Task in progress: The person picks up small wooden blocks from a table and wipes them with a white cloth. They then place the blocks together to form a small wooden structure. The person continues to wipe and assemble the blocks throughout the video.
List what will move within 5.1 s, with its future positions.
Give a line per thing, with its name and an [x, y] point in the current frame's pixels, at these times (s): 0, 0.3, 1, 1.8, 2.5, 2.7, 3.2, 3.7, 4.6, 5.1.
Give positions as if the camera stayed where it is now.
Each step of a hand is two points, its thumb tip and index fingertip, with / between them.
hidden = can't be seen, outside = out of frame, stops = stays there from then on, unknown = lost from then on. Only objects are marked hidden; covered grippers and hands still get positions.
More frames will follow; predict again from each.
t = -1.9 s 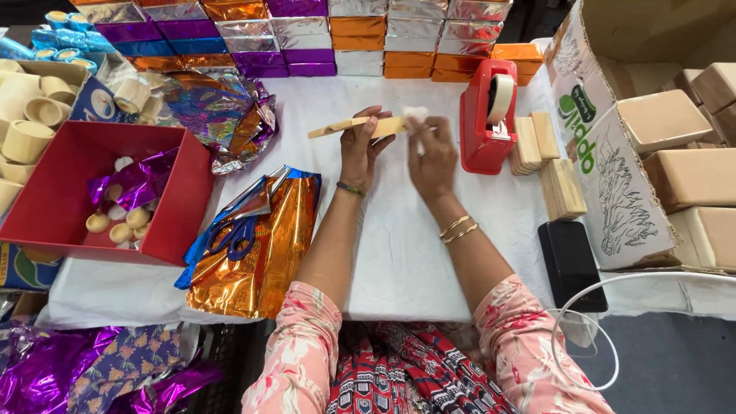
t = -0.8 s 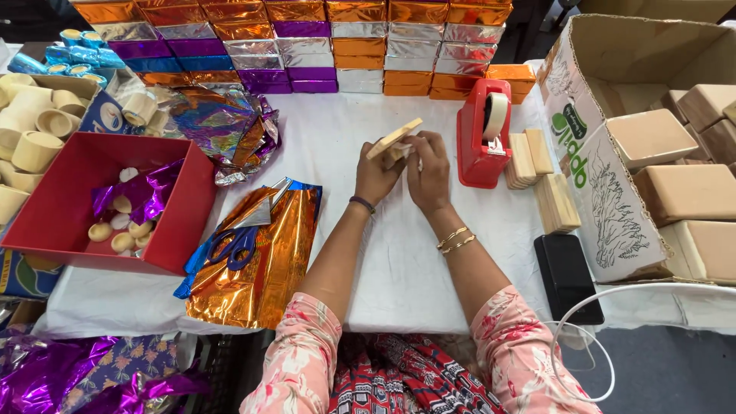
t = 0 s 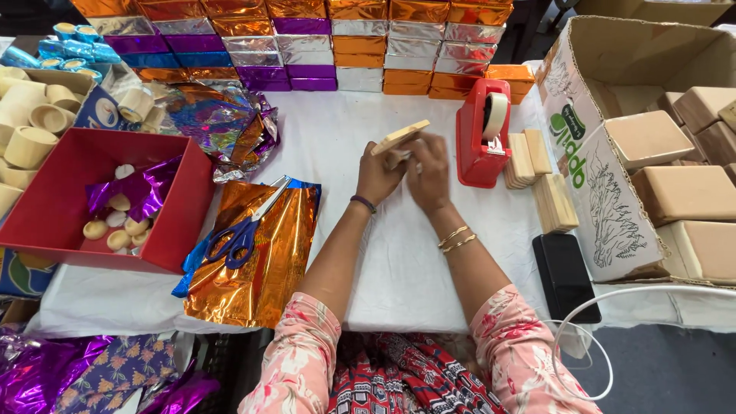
small wooden box with swivel lid: [397, 145] [400, 145] [394, 134] [407, 138] [402, 152] [412, 142] [413, 141] [408, 149] [400, 147] [392, 156]
small white cloth: [411, 159] [421, 148] [431, 139] [386, 159] [411, 153] [386, 165] [396, 169] [403, 163] [387, 161] [399, 149]
left hand: [408, 163]/[401, 147] [410, 163]/[402, 145] [402, 167]/[389, 145] [388, 175]/[390, 150] [393, 177]/[385, 141] [391, 180]/[385, 148] [388, 181]/[384, 166] [391, 184]/[382, 166] [383, 181]/[376, 162] [380, 185]/[378, 167]
right hand: [414, 155]/[405, 146] [426, 147]/[417, 139] [435, 142]/[432, 134] [391, 165]/[385, 158] [414, 157]/[410, 149] [392, 172]/[384, 167] [397, 168]/[391, 162] [403, 165]/[400, 159] [388, 163]/[381, 157] [394, 155]/[389, 149]

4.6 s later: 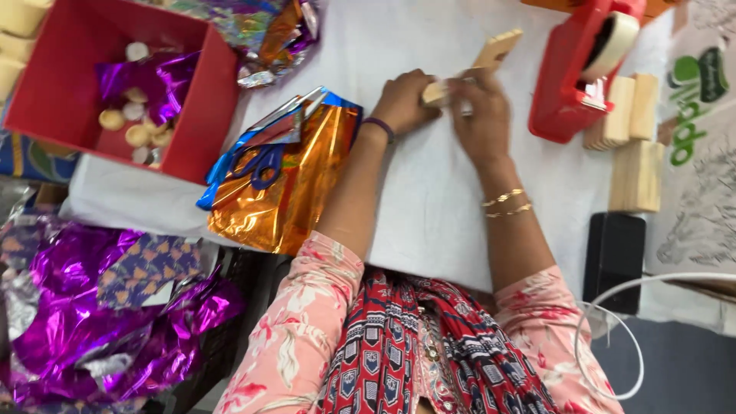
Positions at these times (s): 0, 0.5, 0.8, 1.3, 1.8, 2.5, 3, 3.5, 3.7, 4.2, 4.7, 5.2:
small wooden box with swivel lid: [471, 71] [459, 82] [478, 70] [466, 78] [470, 82] [475, 85] [475, 83] [483, 62] [479, 66] [481, 66] [429, 70] [486, 90]
small white cloth: [454, 92] [473, 78] [448, 93] [472, 80] [481, 79] [478, 80] [474, 77] [461, 86] [477, 70] [507, 66] [497, 72] [510, 68]
left hand: [440, 112]/[437, 85] [435, 116]/[437, 92] [439, 114]/[439, 93] [440, 114]/[440, 94] [439, 112]/[443, 98] [434, 111]/[436, 106] [440, 106]/[442, 100] [446, 96]/[446, 89] [442, 99]/[443, 89] [469, 85]/[477, 65] [477, 87]/[485, 68] [448, 89]/[470, 60]
right hand: [455, 94]/[449, 86] [465, 85]/[460, 76] [447, 97]/[444, 87] [466, 91]/[463, 83] [473, 84]/[474, 76] [471, 83]/[471, 73] [471, 83]/[470, 73] [461, 84]/[459, 76] [474, 77]/[474, 66] [501, 67]/[498, 57] [502, 72]/[493, 53] [525, 69]/[513, 60]

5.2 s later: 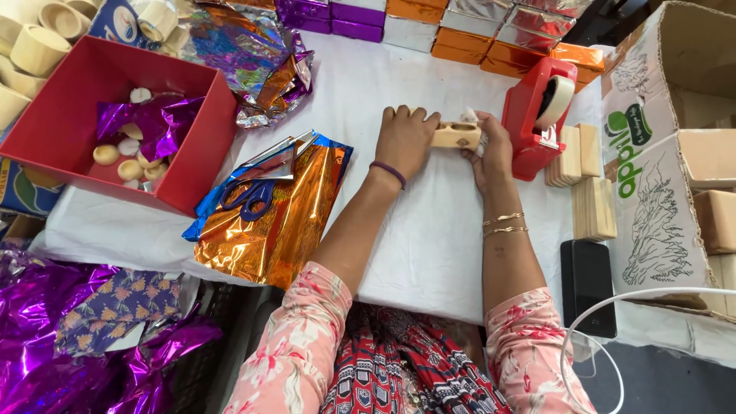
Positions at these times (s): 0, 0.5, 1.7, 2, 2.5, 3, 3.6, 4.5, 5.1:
small wooden box with swivel lid: [453, 136] [434, 135] [430, 137] [431, 136] [431, 136] [425, 142] [434, 136] [434, 135] [440, 129]
small white cloth: [471, 118] [453, 116] [446, 118] [447, 115] [446, 113] [427, 126] [445, 118] stops
left hand: [421, 134]/[438, 111] [439, 143]/[438, 121] [428, 154]/[412, 126] [427, 157]/[412, 133] [430, 152]/[418, 142] [426, 146]/[416, 144] [426, 151]/[420, 141] [423, 142]/[419, 143] [426, 142]/[421, 141]
right hand: [483, 119]/[474, 112] [456, 127]/[456, 106] [450, 120]/[450, 117] [450, 119]/[450, 115] [446, 116]/[446, 110] [433, 129]/[432, 123] [447, 126]/[447, 118] [441, 131]/[443, 122] [443, 132]/[446, 124]

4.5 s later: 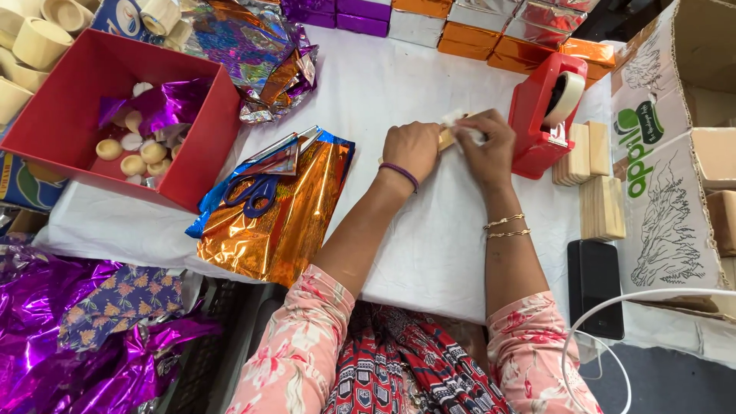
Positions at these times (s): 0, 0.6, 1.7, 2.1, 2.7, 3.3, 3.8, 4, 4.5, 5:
small wooden box with swivel lid: [445, 137] [451, 131] [448, 127] [444, 122] [422, 98] [422, 119] [426, 124] [438, 137] [440, 134] [429, 127]
small white cloth: [457, 123] [455, 125] [451, 122] [461, 120] [443, 137] [429, 133] [438, 143] [465, 116] [465, 132] [444, 140]
left hand: [433, 144]/[429, 144] [436, 144]/[431, 143] [436, 148]/[429, 139] [459, 138]/[433, 119] [451, 93]/[427, 61] [408, 91]/[420, 92] [427, 93]/[436, 106] [447, 109]/[451, 107] [446, 111]/[448, 92] [433, 105]/[437, 87]
right hand: [453, 133]/[455, 124] [455, 134]/[457, 126] [452, 132]/[455, 124] [465, 126]/[468, 100] [426, 139]/[429, 120] [432, 138]/[433, 125] [433, 147]/[432, 134] [460, 123]/[463, 115] [457, 134]/[463, 122] [445, 145]/[446, 130]

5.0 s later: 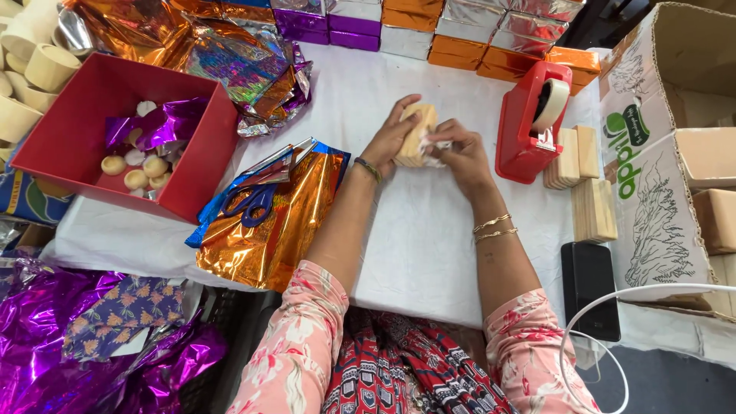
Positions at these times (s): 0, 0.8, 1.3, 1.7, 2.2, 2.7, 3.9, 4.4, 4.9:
small wooden box with swivel lid: [416, 135] [421, 138] [413, 131] [422, 137] [424, 139] [428, 146] [424, 138] [428, 142] [426, 128]
small white cloth: [430, 146] [447, 137] [441, 146] [439, 138] [438, 146] [457, 130] [441, 145] [449, 139] [449, 124]
left hand: [419, 113]/[422, 97] [429, 117]/[433, 118] [426, 115]/[417, 107] [419, 113]/[433, 104] [421, 115]/[434, 106] [433, 121]/[445, 112] [425, 117]/[434, 109] [431, 119]/[435, 110] [414, 108]/[403, 106]
right hand: [431, 151]/[431, 137] [441, 139]/[444, 128] [432, 143]/[434, 134] [437, 139]/[439, 127] [433, 144]/[436, 132] [451, 131]/[455, 123] [438, 142]/[442, 134] [446, 134]/[449, 128] [449, 128]/[453, 119]

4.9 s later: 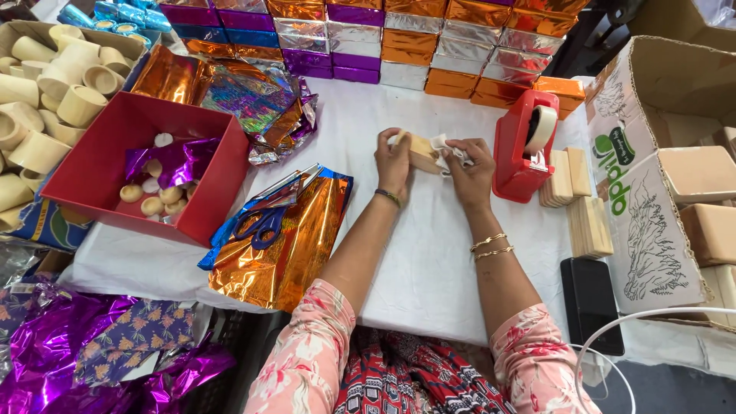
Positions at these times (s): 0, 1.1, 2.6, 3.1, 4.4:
small white cloth: [444, 148] [448, 160] [434, 163] [426, 168] [454, 150]
left hand: [410, 135]/[400, 132] [426, 187]/[422, 164] [425, 184]/[421, 164] [419, 179]/[414, 163] [427, 185]/[421, 160]
right hand: [444, 152]/[448, 144] [441, 160]/[442, 151] [431, 163]/[433, 152] [423, 163]/[424, 153] [445, 155]/[448, 147]

